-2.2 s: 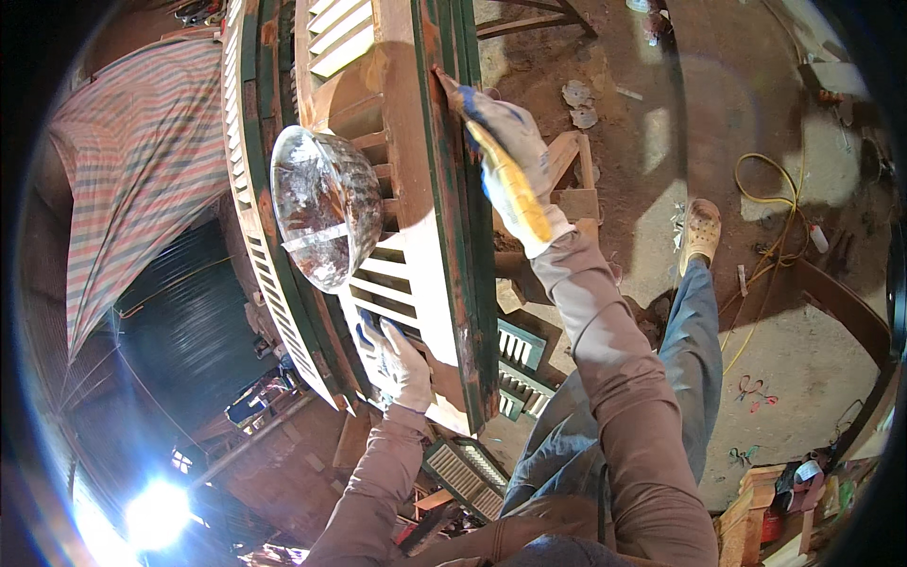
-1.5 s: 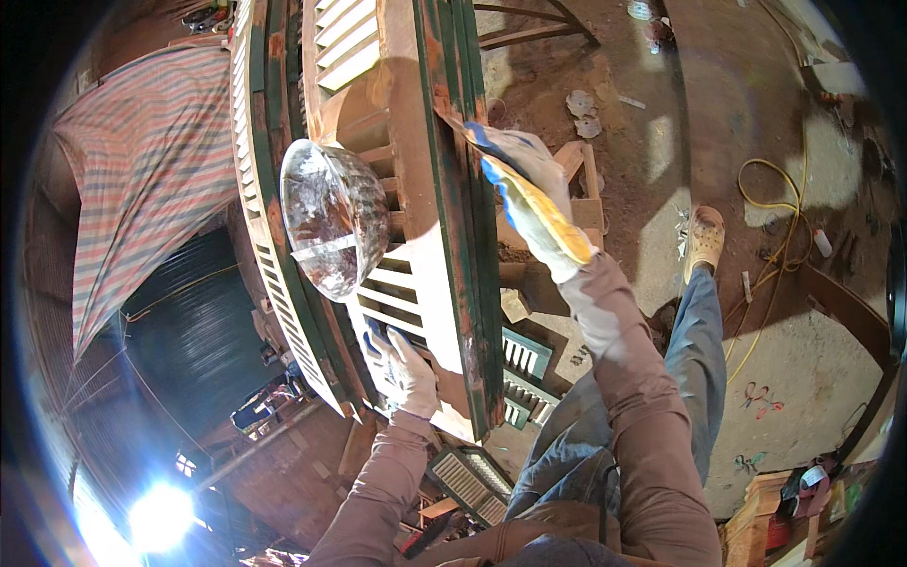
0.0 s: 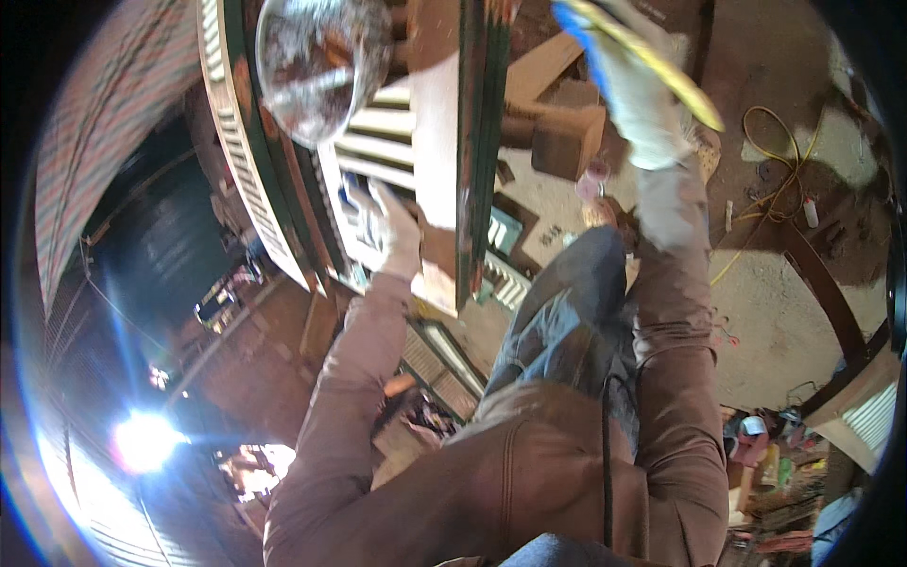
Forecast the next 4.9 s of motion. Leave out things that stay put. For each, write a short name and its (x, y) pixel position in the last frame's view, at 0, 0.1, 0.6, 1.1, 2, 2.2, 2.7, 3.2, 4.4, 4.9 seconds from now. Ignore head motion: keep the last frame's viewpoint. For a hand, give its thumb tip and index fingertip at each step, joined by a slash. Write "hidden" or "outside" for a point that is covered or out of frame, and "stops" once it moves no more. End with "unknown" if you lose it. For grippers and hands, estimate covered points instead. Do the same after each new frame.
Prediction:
yellow-handled putty knife: (631, 45) (686, 79) (663, 254) (605, 272) (555, 260) (518, 222) (482, 254) (540, 228) (470, 346) (497, 346)
left hand: (377, 187)/(346, 187) (376, 183)/(346, 181) (395, 183)/(353, 163) (370, 200)/(334, 195) (364, 201)/(327, 194) (365, 201)/(327, 195) (371, 206)/(332, 198) (368, 203)/(330, 196) (363, 199)/(326, 193) unknown
right hand: (580, 22)/outside (653, 64)/(646, 32) (630, 247)/(633, 222) (583, 270)/(583, 244) (531, 253)/(540, 219) (497, 213)/(514, 185) (477, 230)/(486, 204) (509, 225)/(514, 194) (477, 339)/(476, 318) (487, 328)/(486, 309)

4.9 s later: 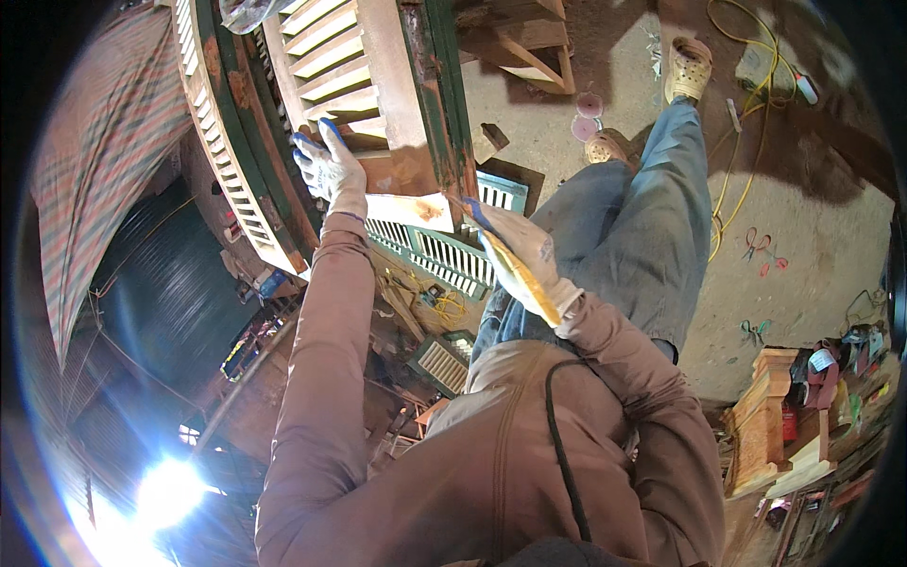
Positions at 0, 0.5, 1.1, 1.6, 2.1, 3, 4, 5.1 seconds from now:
yellow-handled putty knife: (503, 255) (503, 254) (456, 242) (489, 222) (511, 225) (513, 246) hidden hidden
putty-smeared metal bowl: (248, 10) (248, 10) (248, 10) (248, 10) (248, 10) (248, 10) (248, 10) (178, 53)
right hand: (486, 236)/(476, 201) (488, 236)/(482, 198) (462, 233)/(451, 195) (475, 209)/(463, 176) (491, 210)/(482, 174) (496, 228)/(489, 192) unknown

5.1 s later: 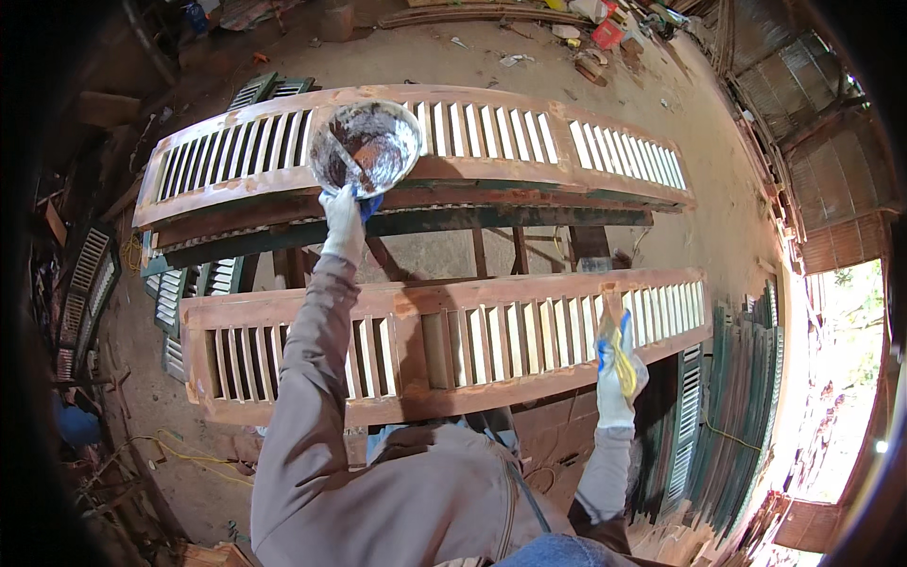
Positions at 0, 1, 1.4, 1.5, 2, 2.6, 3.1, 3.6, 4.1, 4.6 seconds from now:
yellow-handled putty knife: (618, 344) (557, 264) (536, 257) (542, 255) (562, 242) (578, 261) (614, 347) (663, 374) (663, 394) (657, 353)
long louvered wooden shutter with green edges: (489, 343) (492, 348) (488, 351) (484, 348) (470, 333) (484, 347) (461, 388) (567, 362) (615, 353) (604, 343)
left hand: (352, 181)/(347, 170) (392, 412)/(406, 395) (393, 408)/(409, 396) (398, 405)/(416, 397) (393, 387)/(418, 389) (454, 337)/(404, 363) (544, 380)/(542, 342) (555, 417)/(548, 397) (557, 423)/(561, 389) (548, 402)/(545, 367)
right hand: (611, 340)/(626, 315) (543, 269)/(541, 246) (532, 266)/(526, 251) (538, 266)/(529, 254) (548, 246)/(542, 226) (578, 260)/(571, 234) (611, 336)/(615, 308) (644, 361)/(657, 341) (657, 379)/(676, 359) (653, 348)/(675, 328)

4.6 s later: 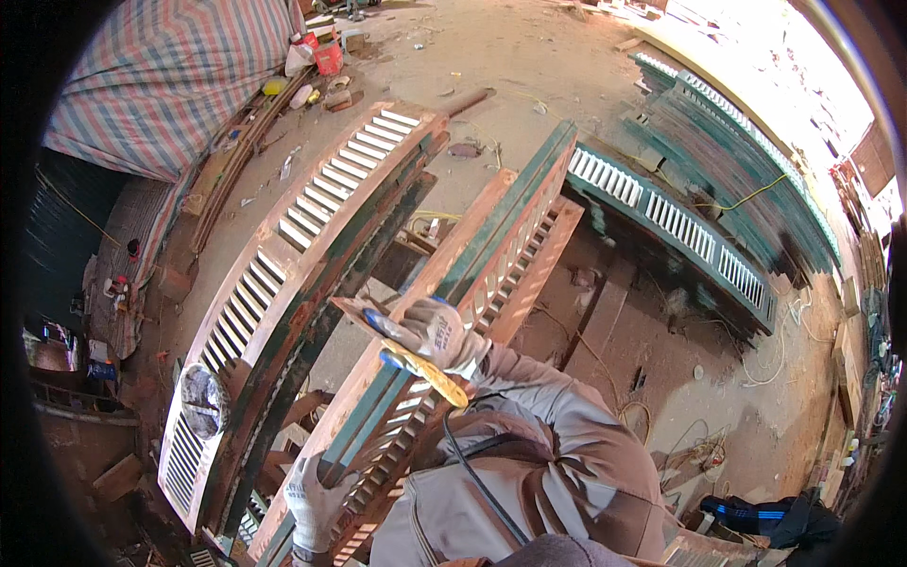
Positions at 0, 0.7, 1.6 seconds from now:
yellow-handled putty knife: (400, 352) (466, 321) (451, 300)
long louvered wooden shutter with green edges: (411, 361) (385, 407) (332, 483)
left hand: (357, 479)/(325, 458) (353, 485)/(310, 461) (201, 483)/(198, 475)
right hand: (400, 348)/(378, 315) (438, 326)/(432, 298) (437, 300)/(443, 270)

